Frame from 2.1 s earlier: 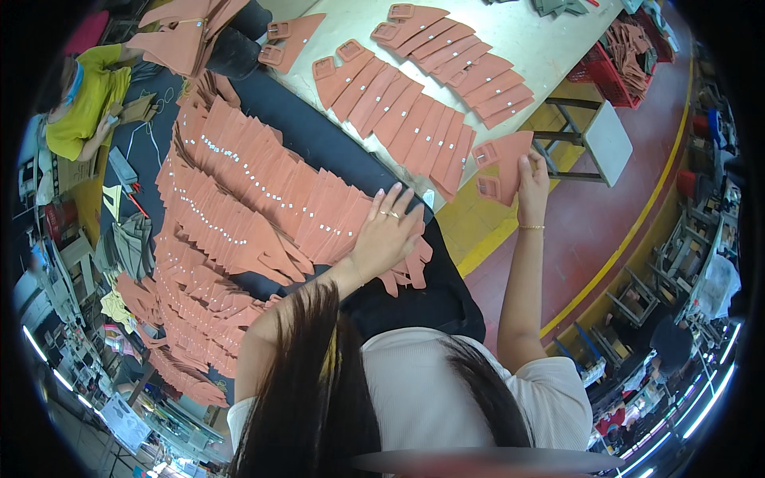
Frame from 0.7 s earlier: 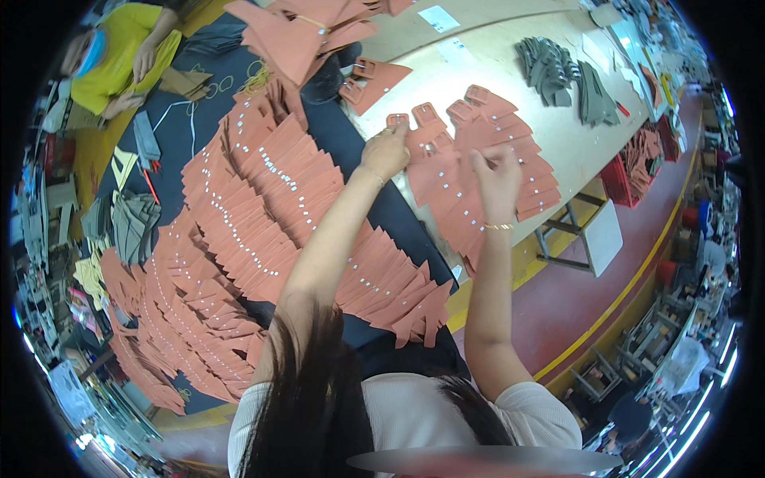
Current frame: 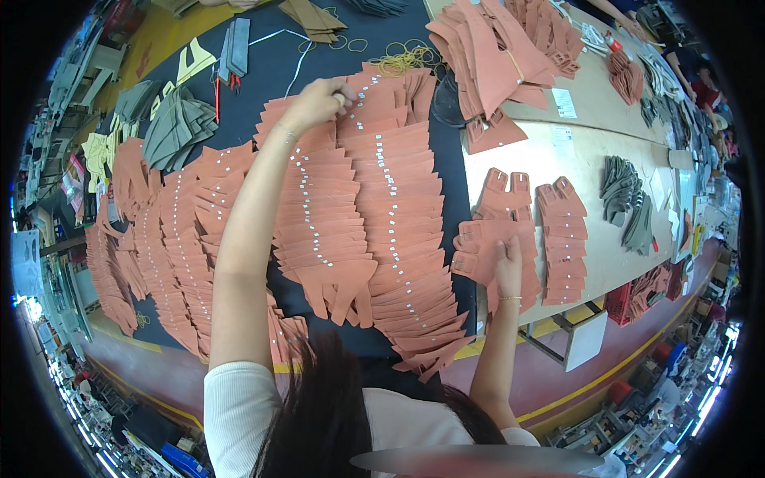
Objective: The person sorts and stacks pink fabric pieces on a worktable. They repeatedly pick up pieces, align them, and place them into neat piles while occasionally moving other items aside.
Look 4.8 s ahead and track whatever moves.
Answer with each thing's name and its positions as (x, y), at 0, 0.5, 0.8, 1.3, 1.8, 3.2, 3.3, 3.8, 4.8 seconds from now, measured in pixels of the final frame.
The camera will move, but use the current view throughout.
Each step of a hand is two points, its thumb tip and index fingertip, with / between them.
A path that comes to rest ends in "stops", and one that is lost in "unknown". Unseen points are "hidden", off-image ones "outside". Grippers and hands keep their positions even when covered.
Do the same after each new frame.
pink piece with two buckles: (485, 250) (487, 249) (487, 248) (496, 247) (486, 250) (549, 119) (554, 122) stops
pink piece with two straps: (373, 110) (376, 109) (377, 111) (389, 106) (437, 255) (540, 92) (544, 96) hidden hidden
left hand: (336, 97)/(349, 99) (358, 116)/(353, 112) (353, 119)/(350, 116) (361, 87)/(368, 86) (449, 215)/(455, 205) (315, 177)/(315, 172) (319, 176)/(318, 169) (339, 184)/(338, 174) (379, 231)/(376, 216)
right hand: (499, 240)/(501, 246) (502, 242)/(505, 247) (500, 243)/(503, 249) (503, 245)/(507, 252) (481, 271)/(479, 260) (551, 125)/(550, 126) (560, 127)/(556, 128) (595, 283)/(593, 273) (554, 308)/(550, 296)

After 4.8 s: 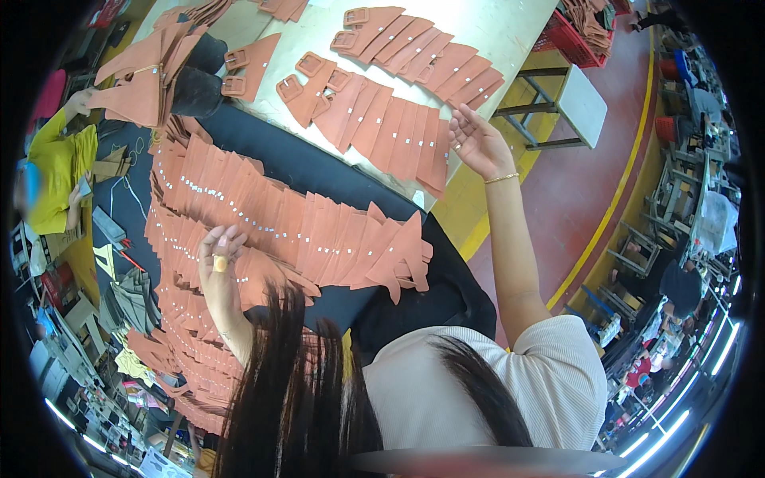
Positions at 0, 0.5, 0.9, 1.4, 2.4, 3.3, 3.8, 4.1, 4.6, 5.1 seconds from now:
pink piece with two buckles: (428, 146) (428, 146) (428, 146) (432, 139) (499, 114) (541, 116) (418, 113) (351, 140) (358, 138) (358, 140)
left hand: (222, 239)/(223, 228) (228, 234)/(228, 223) (235, 230)/(234, 219) (241, 227)/(239, 216) (464, 106)/(464, 100) (473, 108)/(478, 90) (193, 186)/(189, 175) (148, 193)/(149, 185) (155, 184)/(165, 171) (162, 181)/(166, 171)
right hand: (473, 111)/(460, 105) (485, 111)/(467, 112) (448, 130)/(445, 143) (433, 140)/(439, 141) (503, 116)/(497, 115) (538, 110)/(543, 118) (434, 115)/(438, 91) (351, 134)/(344, 122) (361, 133)/(357, 123) (361, 133)/(355, 124)

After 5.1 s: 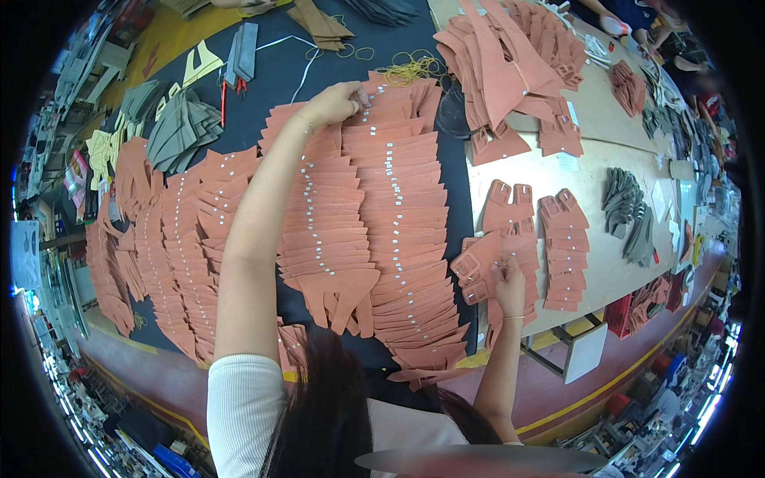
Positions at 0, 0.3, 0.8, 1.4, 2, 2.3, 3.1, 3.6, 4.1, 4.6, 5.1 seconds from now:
pink piece with two buckles: (484, 264) (483, 265) (478, 265) (515, 264) (514, 264) (523, 249) (570, 140) (570, 140) (550, 125) (546, 119) (535, 115)
pink piece with two straps: (382, 105) (386, 107) (384, 109) (408, 101) (493, 210) (486, 232) (545, 112) hidden hidden hidden hidden
left hand: (350, 105)/(361, 104) (358, 107)/(364, 104) (368, 123)/(360, 119) (424, 150)/(414, 142) (502, 293)/(502, 250) (496, 291)/(497, 259) (413, 261)/(405, 242) (464, 257)/(462, 246) (525, 117)/(512, 102) (527, 113)/(525, 101) (521, 110)/(519, 98)
right hand: (495, 266)/(497, 256) (493, 266)/(496, 257) (490, 271)/(495, 263) (537, 283)/(545, 266) (523, 285)/(523, 276) (546, 267)/(553, 265) (565, 146)/(568, 143) (566, 295)/(566, 286) (544, 340)/(544, 333) (544, 334)/(542, 327) (547, 326)/(545, 318)

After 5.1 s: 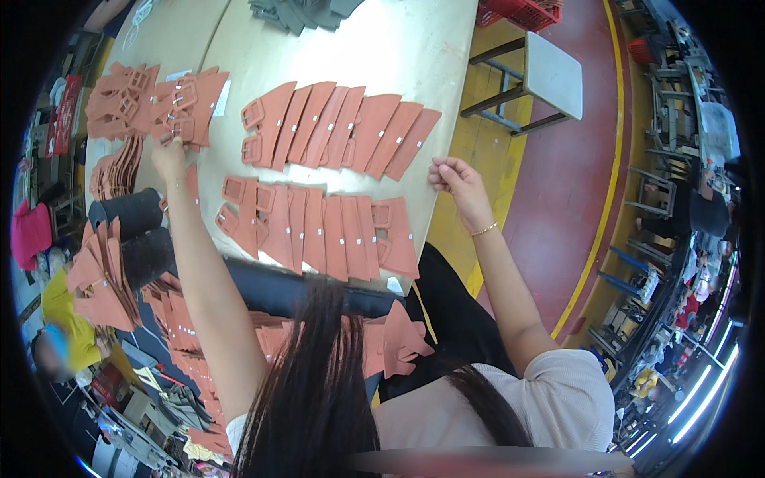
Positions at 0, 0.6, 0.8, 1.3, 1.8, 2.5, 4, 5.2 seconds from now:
pink piece with two buckles: (414, 145) (414, 145) (414, 145) (408, 145) (449, 148) (455, 172) (238, 221) (216, 249)
left hand: (179, 135)/(170, 132) (199, 242)/(185, 225) (223, 323)/(211, 310) (259, 367)/(250, 357) (266, 361)/(260, 352) (286, 348)/(279, 337) (207, 375)/(204, 368) (169, 312)/(168, 302)
right hand: (444, 166)/(434, 162) (423, 149)/(412, 141) (412, 144)/(406, 136) (390, 123)/(397, 129) (458, 138)/(466, 128) (465, 164)/(466, 143) (272, 188)/(272, 191) (239, 208)/(247, 207)

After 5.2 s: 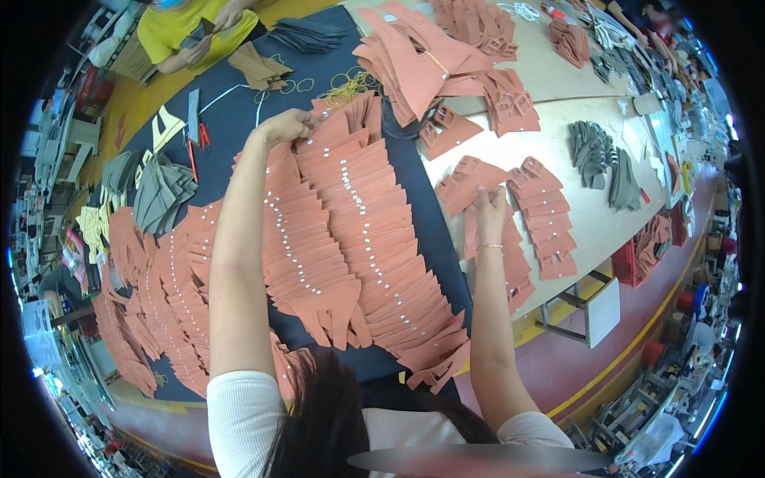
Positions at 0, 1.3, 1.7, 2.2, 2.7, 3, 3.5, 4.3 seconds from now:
pink piece with two buckles: (470, 185) (475, 200) (473, 236) (538, 118) (508, 115) (515, 118) stops
pink piece with two straps: (327, 129) (407, 187) (451, 211) (528, 88) (507, 94) (512, 97) hidden hidden
pink piece with two buckles: hidden hidden (544, 208) (544, 208) (544, 208) (544, 208) (555, 196) (491, 264)
left hand: (311, 136)/(317, 131) (398, 209)/(400, 213) (452, 262)/(441, 238) (417, 255)/(404, 232) (322, 243)/(321, 229) (366, 262)/(367, 249) (371, 283)/(373, 272) (323, 227)/(321, 220)
right hand: (480, 186)/(485, 192) (482, 230)/(480, 214) (480, 250)/(479, 237) (531, 128)/(545, 121) (513, 126)/(521, 127) (554, 209)/(550, 212) (560, 187)/(563, 196) (493, 247)/(493, 254)

